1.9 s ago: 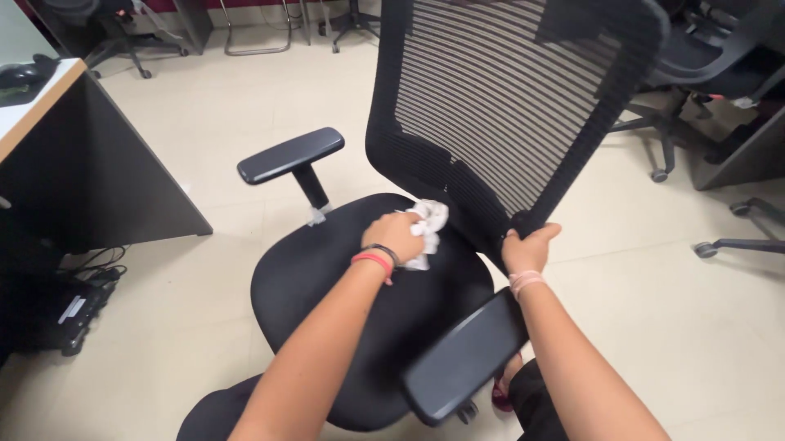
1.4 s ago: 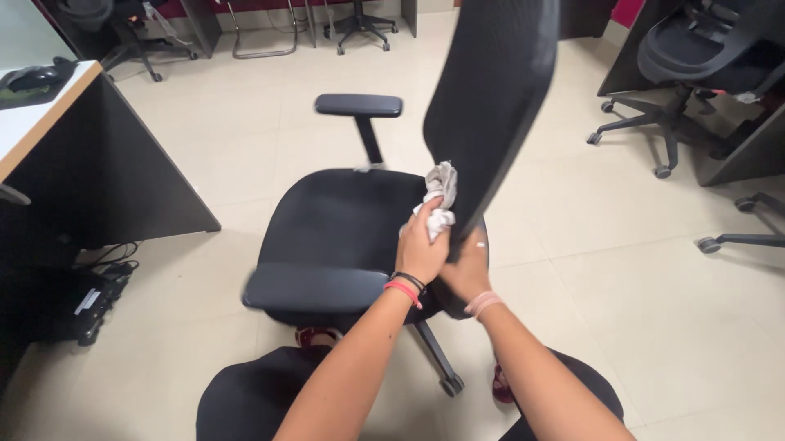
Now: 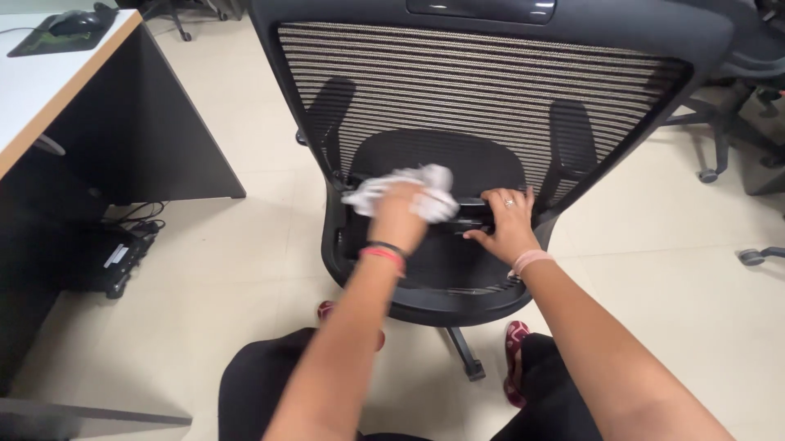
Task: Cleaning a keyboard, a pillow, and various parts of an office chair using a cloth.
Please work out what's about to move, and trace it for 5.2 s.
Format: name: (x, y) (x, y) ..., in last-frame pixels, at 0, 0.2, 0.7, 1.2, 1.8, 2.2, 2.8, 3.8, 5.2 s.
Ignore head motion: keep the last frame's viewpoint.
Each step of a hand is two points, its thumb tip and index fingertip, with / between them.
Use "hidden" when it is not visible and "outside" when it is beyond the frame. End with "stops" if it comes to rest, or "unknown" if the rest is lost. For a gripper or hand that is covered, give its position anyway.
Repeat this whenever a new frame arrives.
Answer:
white cloth: (411, 192) (408, 188) (426, 202) (429, 224) (469, 211) (460, 205) (456, 205) (439, 226) (441, 230)
black mesh-back office chair: (454, 165) (452, 161) (448, 168) (442, 170) (438, 164) (444, 164) (440, 166) (438, 181) (442, 176)
left hand: (416, 201)/(420, 189) (399, 190)/(405, 182) (407, 194)/(411, 191) (396, 225)/(418, 209) (506, 217)/(512, 206) (457, 212)/(465, 204) (445, 221)/(456, 219) (418, 244)/(434, 220) (410, 239)/(432, 223)
right hand: (465, 237)/(483, 197) (470, 235)/(484, 198) (467, 238)/(475, 202) (483, 239)/(474, 202) (522, 236)/(520, 232) (537, 234)/(527, 216) (543, 242)/(526, 215) (484, 244)/(482, 218) (480, 235)/(479, 221)

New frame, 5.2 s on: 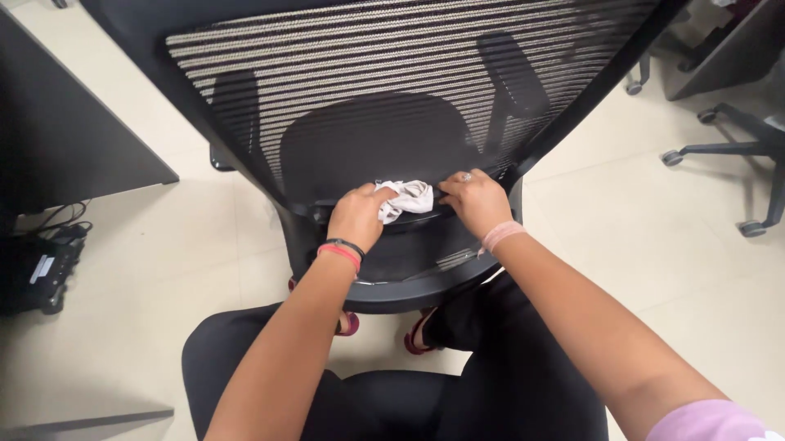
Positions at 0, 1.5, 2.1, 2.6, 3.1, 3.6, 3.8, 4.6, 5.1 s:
white cloth: (404, 200) (362, 226) (360, 237) (368, 232) (334, 207) (417, 200) (365, 204) (401, 145) (372, 97)
black mesh-back office chair: (399, 141) (392, 138) (389, 141) (395, 134) (392, 137) (397, 141) (403, 142) (410, 122) (415, 146)
left hand: (372, 213)/(394, 194) (370, 238)/(371, 220) (344, 204)/(334, 203) (350, 193)/(357, 188) (348, 223)/(335, 205) (440, 215)/(444, 198) (385, 196)/(383, 188) (408, 160)/(418, 127) (359, 100)/(361, 70)
right hand: (444, 199)/(442, 185) (444, 207)/(474, 189) (437, 198)/(428, 200) (449, 187)/(440, 183) (423, 207)/(439, 180) (438, 217)/(452, 174) (441, 228)/(453, 187) (451, 166)/(453, 147) (442, 132)/(461, 60)

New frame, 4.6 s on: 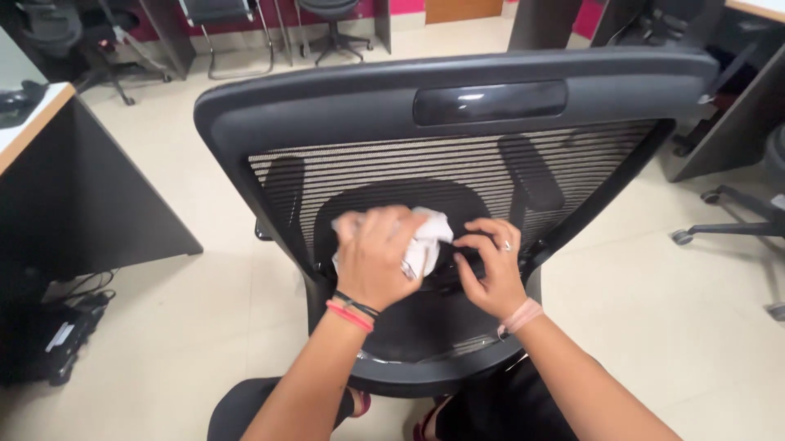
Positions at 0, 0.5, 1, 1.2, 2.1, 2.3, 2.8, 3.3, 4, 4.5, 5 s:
white cloth: (415, 241) (392, 203) (410, 201) (410, 175) (296, 191) (359, 198) (517, 219) (391, 201) (495, 257) (483, 260) (493, 201)
black mesh-back office chair: (423, 220) (427, 242) (412, 252) (431, 265) (458, 262) (470, 254) (470, 249) (487, 248) (463, 217) stops
left hand: (420, 254)/(430, 228) (381, 205)/(385, 184) (398, 208)/(413, 184) (391, 182)/(398, 149) (299, 196)/(271, 169) (354, 161)/(333, 160) (619, 218)/(637, 192) (412, 165)/(365, 127) (554, 279)/(566, 271) (532, 277)/(543, 272) (513, 211)/(528, 204)
right hand: (459, 258)/(460, 242) (451, 229)/(466, 173) (469, 208)/(465, 181) (489, 159)/(552, 69) (552, 161)/(590, 93) (639, 95)/(642, 90) (671, 99)/(652, 104) (666, 158)/(684, 110) (608, 237)/(626, 217) (609, 249)/(627, 220) (606, 246)/(626, 221)

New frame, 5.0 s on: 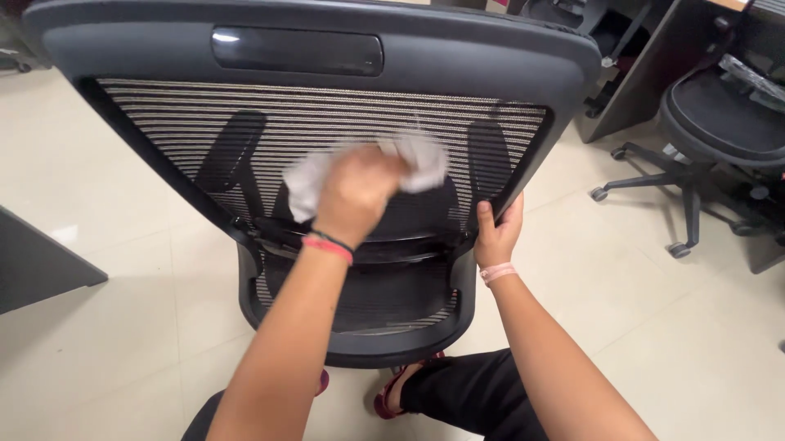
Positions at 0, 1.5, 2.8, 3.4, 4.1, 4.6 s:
white cloth: (368, 172) (313, 231) (294, 243) (298, 164) (306, 248) (299, 267)
black mesh-back office chair: (350, 190) (354, 194) (358, 194) (320, 198) (278, 212) (285, 208)
left hand: (390, 180)/(402, 171) (310, 236)/(330, 221) (282, 239)/(283, 217) (120, 217)/(112, 196) (103, 209)/(148, 183) (115, 208)/(161, 191)
right hand: (482, 201)/(501, 175) (487, 209)/(501, 174) (476, 214)/(512, 191) (328, 187)/(300, 153) (284, 280)/(254, 260) (243, 281)/(225, 260)

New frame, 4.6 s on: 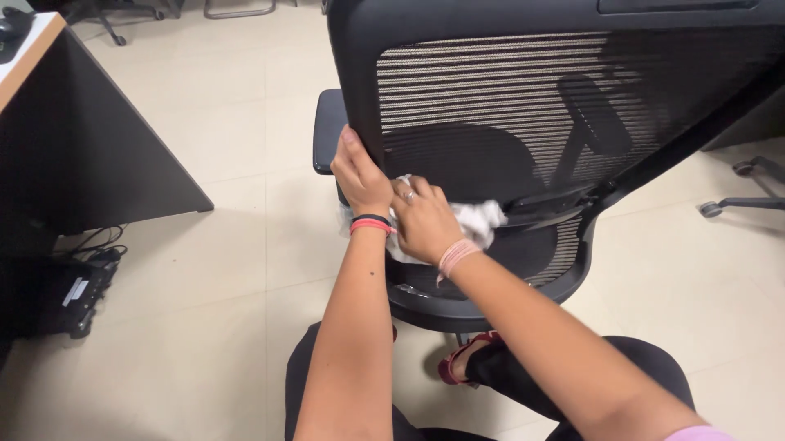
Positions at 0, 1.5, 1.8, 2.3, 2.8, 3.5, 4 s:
white cloth: (456, 222) (497, 255) (542, 227) (494, 254) (516, 270) (540, 277) (507, 267)
black mesh-back office chair: (485, 159) (498, 166) (498, 162) (517, 167) (510, 179) (510, 178) (498, 175)
left hand: (346, 131)/(370, 125) (336, 135)/(364, 130) (340, 133)/(368, 141) (336, 128)/(369, 141) (504, 235)/(500, 232) (503, 230)/(497, 231) (505, 242)/(499, 231)
right hand: (403, 223)/(393, 200) (502, 239)/(499, 210) (551, 211)/(548, 189) (522, 246)/(508, 213) (527, 264)/(508, 230) (566, 286)/(570, 248) (526, 299)/(526, 240)

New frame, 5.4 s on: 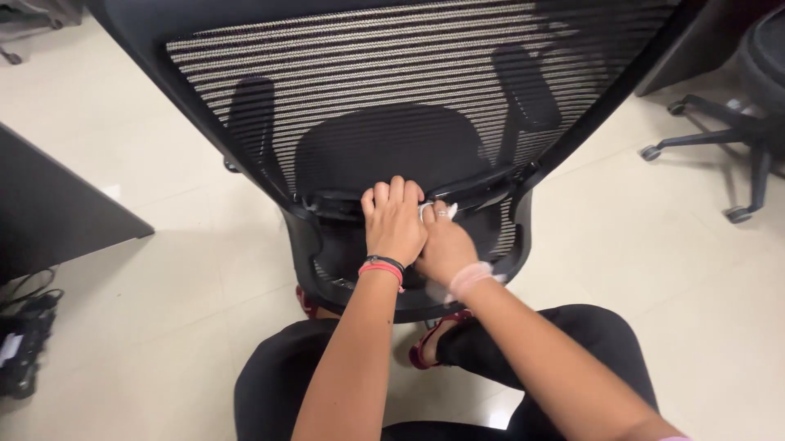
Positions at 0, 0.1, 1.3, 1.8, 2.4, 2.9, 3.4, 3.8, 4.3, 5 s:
white cloth: (437, 214) (436, 273) (438, 260) (503, 177) (452, 175) (467, 198) (391, 250) (431, 213) (468, 147) (368, 265)
black mesh-back office chair: (399, 141) (404, 140) (405, 141) (407, 135) (383, 136) (378, 137) (370, 144) (371, 144) (362, 151) (370, 153)
left hand: (415, 215)/(418, 198) (415, 212)/(418, 197) (410, 212)/(419, 199) (437, 203)/(445, 187) (381, 191)/(388, 186) (358, 183)/(279, 182) (370, 184)/(324, 188) (366, 183)/(325, 186) (344, 178)/(310, 183) (346, 179)/(309, 183)
right hand: (428, 256)/(434, 215) (423, 249)/(428, 213) (463, 235)/(461, 207) (494, 181)/(503, 158) (447, 203)/(436, 169) (444, 191)/(459, 164) (377, 231)/(379, 209) (374, 236)/(380, 216) (462, 170)/(472, 141) (361, 208)/(352, 213)

